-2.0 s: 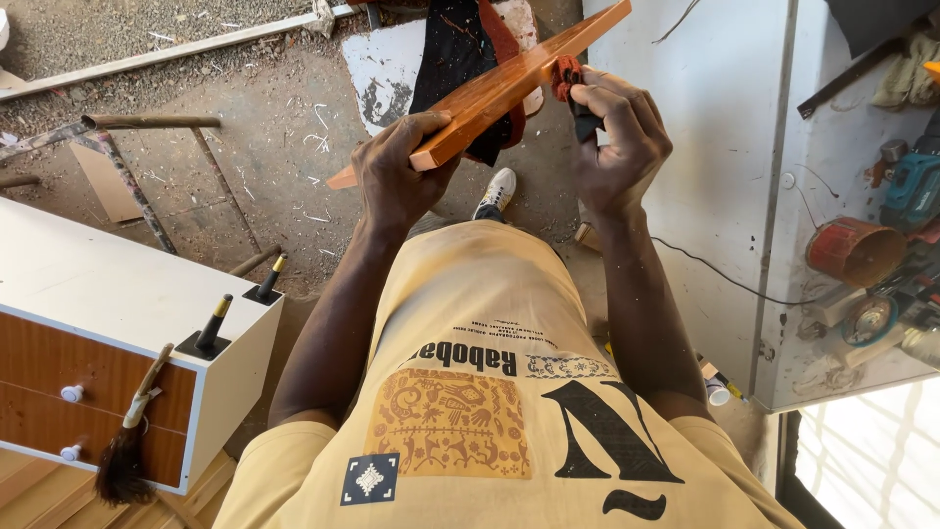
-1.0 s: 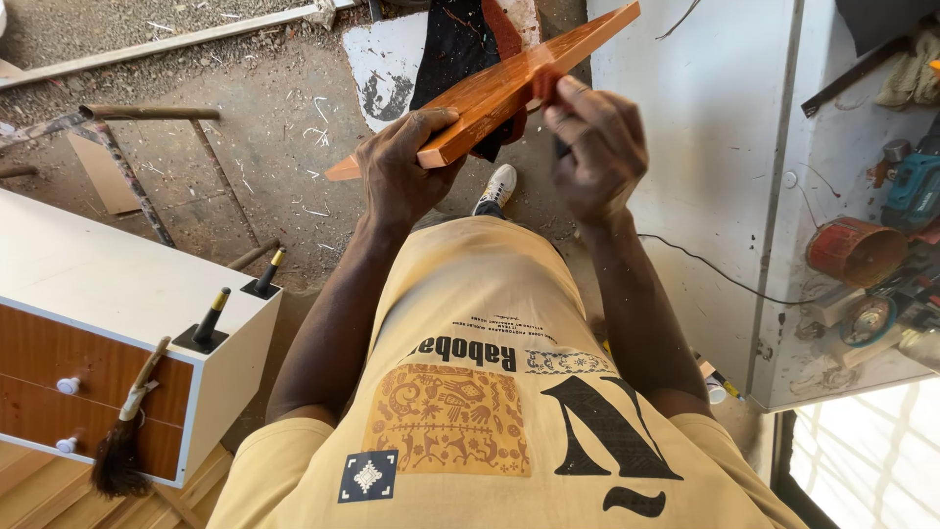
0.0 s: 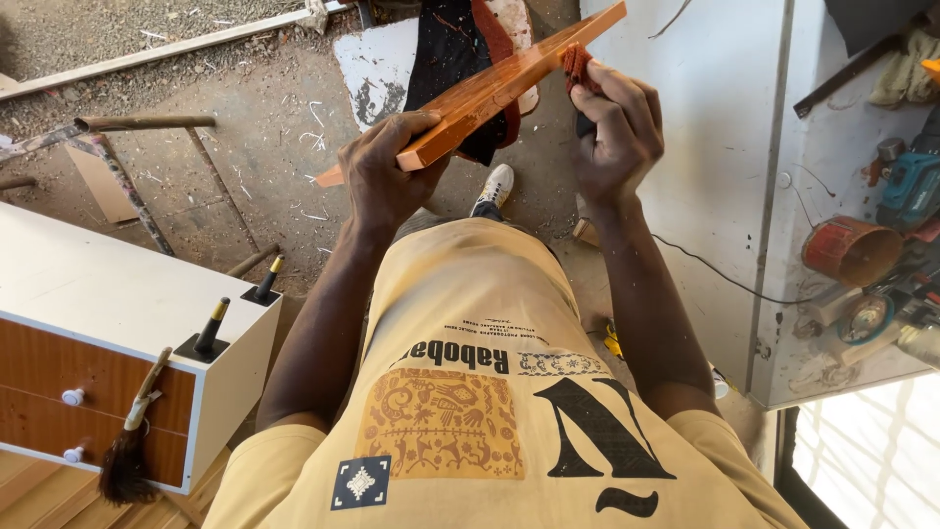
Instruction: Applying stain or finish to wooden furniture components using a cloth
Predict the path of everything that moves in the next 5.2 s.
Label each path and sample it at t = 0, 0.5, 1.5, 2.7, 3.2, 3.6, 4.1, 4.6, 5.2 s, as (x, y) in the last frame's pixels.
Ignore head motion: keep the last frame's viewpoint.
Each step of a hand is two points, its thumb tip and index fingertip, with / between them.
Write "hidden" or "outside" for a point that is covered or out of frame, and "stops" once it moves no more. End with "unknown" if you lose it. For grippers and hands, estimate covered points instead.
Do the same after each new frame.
stain-soaked cloth: (576, 68) (492, 121) (547, 79) (531, 180) (460, 171) (599, 74) (875, 179) (886, 284) (880, 274)
left hand: (445, 139)/(435, 120) (455, 137)/(443, 123) (447, 138)/(437, 120) (463, 136)/(459, 119) (448, 142)/(448, 126) (448, 146)/(441, 126) (445, 127)/(430, 109) (428, 129)/(405, 103) (433, 144)/(409, 119)
right hand: (568, 84)/(574, 94) (492, 141)/(492, 138) (554, 89)/(559, 85) (549, 192)/(560, 180) (469, 184)/(476, 176) (599, 79)/(607, 72) (865, 195)/(891, 194) (880, 281)/(896, 277) (888, 277)/(895, 282)

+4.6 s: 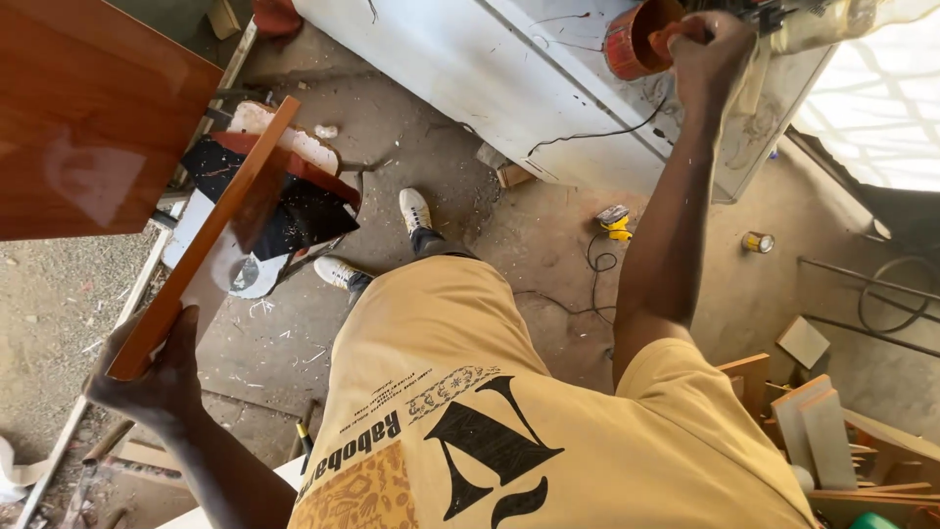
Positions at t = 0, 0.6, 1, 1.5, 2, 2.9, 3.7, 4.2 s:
stain-soaked cloth: (676, 38) (666, 34) (659, 59) (705, 54) (669, 44) (291, 163) (231, 236) (255, 184)
left hand: (190, 307)/(153, 309) (203, 313)/(169, 315) (202, 304)/(167, 308) (193, 311)/(161, 315) (198, 305)/(165, 308) (208, 301)/(175, 303) (199, 302)/(172, 302) (196, 310)/(170, 307)
right hand: (670, 40)/(675, 26) (674, 30)/(683, 28) (660, 53)/(673, 54) (722, 53)/(721, 46) (688, 48)/(700, 40) (312, 172)/(321, 156) (250, 241)/(248, 237) (267, 187)/(265, 176)

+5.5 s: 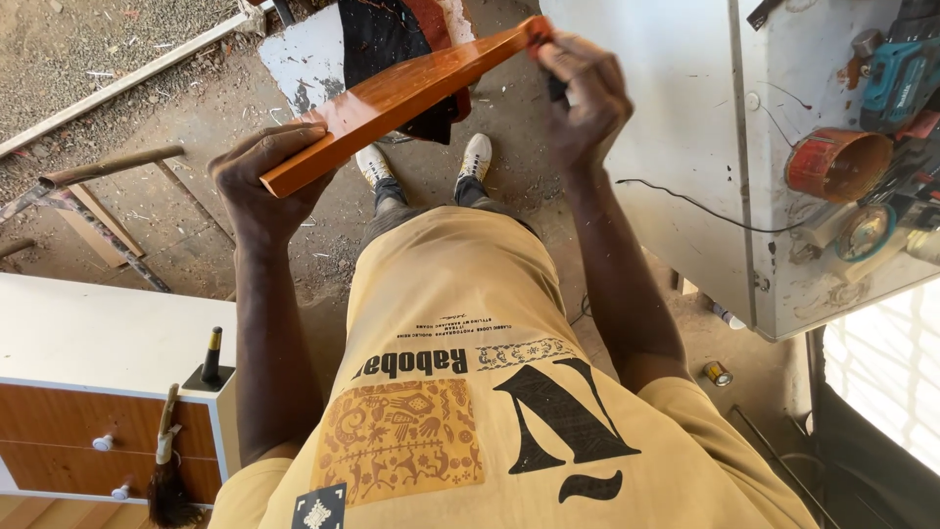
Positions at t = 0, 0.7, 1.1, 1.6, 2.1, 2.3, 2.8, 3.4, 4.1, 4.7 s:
stain-soaked cloth: (538, 37) (491, 70) (522, 58) (522, 43) (471, 83) (560, 30) (535, 41) (341, 211) (345, 242) (669, 120)
left hand: (342, 153)/(324, 134) (344, 149)/(326, 132) (347, 148)/(330, 130) (346, 152)/(330, 133) (350, 155)/(331, 138) (347, 159)/(328, 142) (349, 157)/(329, 138) (361, 146)/(354, 116) (390, 138)/(379, 118) (365, 130)/(343, 116)
right hand: (536, 62)/(543, 52) (497, 87)/(502, 81) (518, 82)/(523, 74) (522, 72)/(525, 63) (481, 96)/(487, 95) (563, 46)/(560, 33) (539, 60)/(542, 46) (377, 225)/(378, 220) (374, 260)/(379, 250) (673, 141)/(689, 118)

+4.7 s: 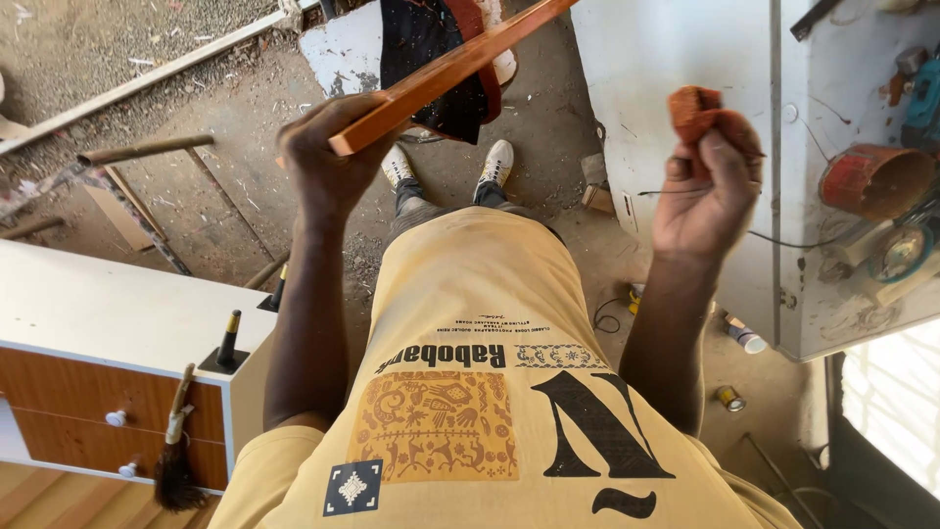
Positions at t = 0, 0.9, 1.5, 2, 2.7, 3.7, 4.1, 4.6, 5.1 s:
orange-brown wooden panel: (452, 71) (433, 98) (455, 100) (464, 94) (485, 78) (456, 87) stops
stain-soaked cloth: (703, 121) (911, 237) (888, 211) (906, 218) (638, 96) (458, 140) (489, 116) (460, 123) (413, 160)
left hand: (402, 116)/(382, 100) (382, 120)/(363, 93) (403, 121)/(388, 93) (412, 114)/(395, 89) (434, 110)/(423, 92) (427, 121)/(429, 101) (423, 120)/(423, 102) (421, 127)/(417, 109) (402, 136)/(414, 110)
right hand: (706, 142)/(724, 119) (911, 232)/(932, 226) (904, 210)/(910, 218) (927, 228)/(923, 223) (643, 120)/(662, 109) (473, 160)/(478, 158) (492, 136)/(502, 132) (470, 146)/(477, 145) (439, 177)/(434, 178)

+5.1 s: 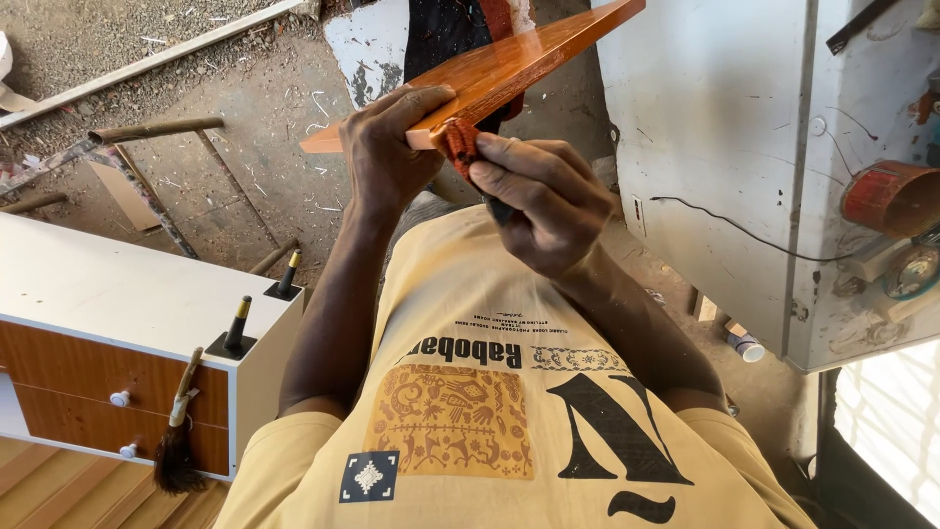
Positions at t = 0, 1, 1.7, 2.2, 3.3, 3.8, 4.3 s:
orange-brown wooden panel: (496, 73) (492, 77) (485, 77) (491, 74) (487, 79) (463, 90) (469, 84)
stain-soaked cloth: (458, 144) (524, 87) (524, 84) (506, 97) (525, 86) (902, 122) hidden
left hand: (437, 121)/(452, 95) (447, 120)/(446, 97) (439, 119)/(438, 97) (442, 115)/(438, 94) (425, 120)/(412, 96) (397, 129)/(380, 101) (402, 128)/(382, 100)
right hand: (482, 164)/(479, 163) (523, 112)/(533, 107) (535, 109)/(533, 108) (517, 123)/(521, 118) (526, 106)/(533, 103) (884, 149)/(902, 135) (854, 158)/(859, 156)

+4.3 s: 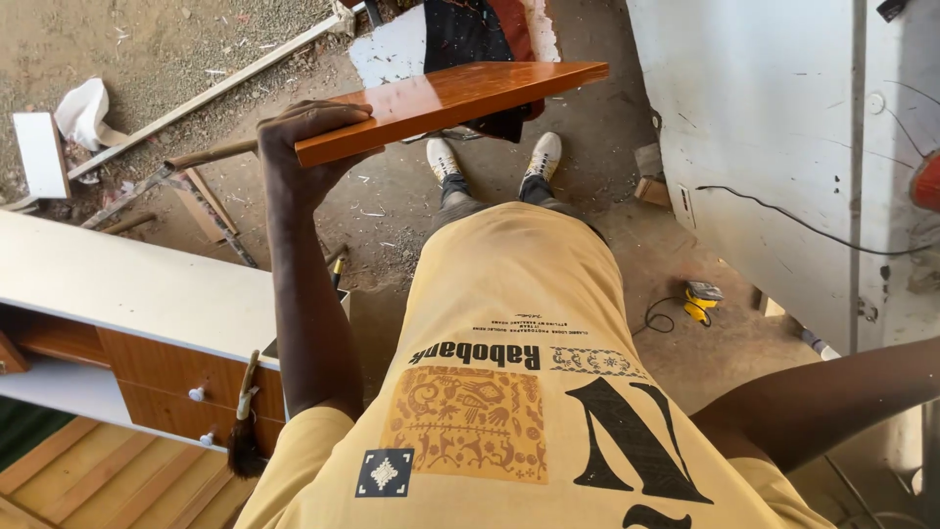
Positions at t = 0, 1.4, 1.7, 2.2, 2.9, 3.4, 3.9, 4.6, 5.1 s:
orange-brown wooden panel: (448, 100) (448, 129) (449, 126) (439, 118) (452, 110) (473, 97) stops
stain-soaked cloth: hidden outside outside outside (863, 143) (505, 119) (485, 123) (517, 103) (463, 134)
left hand: (385, 149)/(364, 124) (403, 153)/(385, 127) (400, 153)/(383, 125) (391, 145)/(373, 117) (391, 143)/(372, 122) (409, 138)/(396, 122) (410, 135)/(407, 124) stops
right hand: (919, 134)/(926, 131) outside outside outside (858, 177)/(895, 165) (516, 140)/(523, 133) (499, 141)/(500, 137) (528, 124)/(530, 113) (483, 156)/(481, 150)

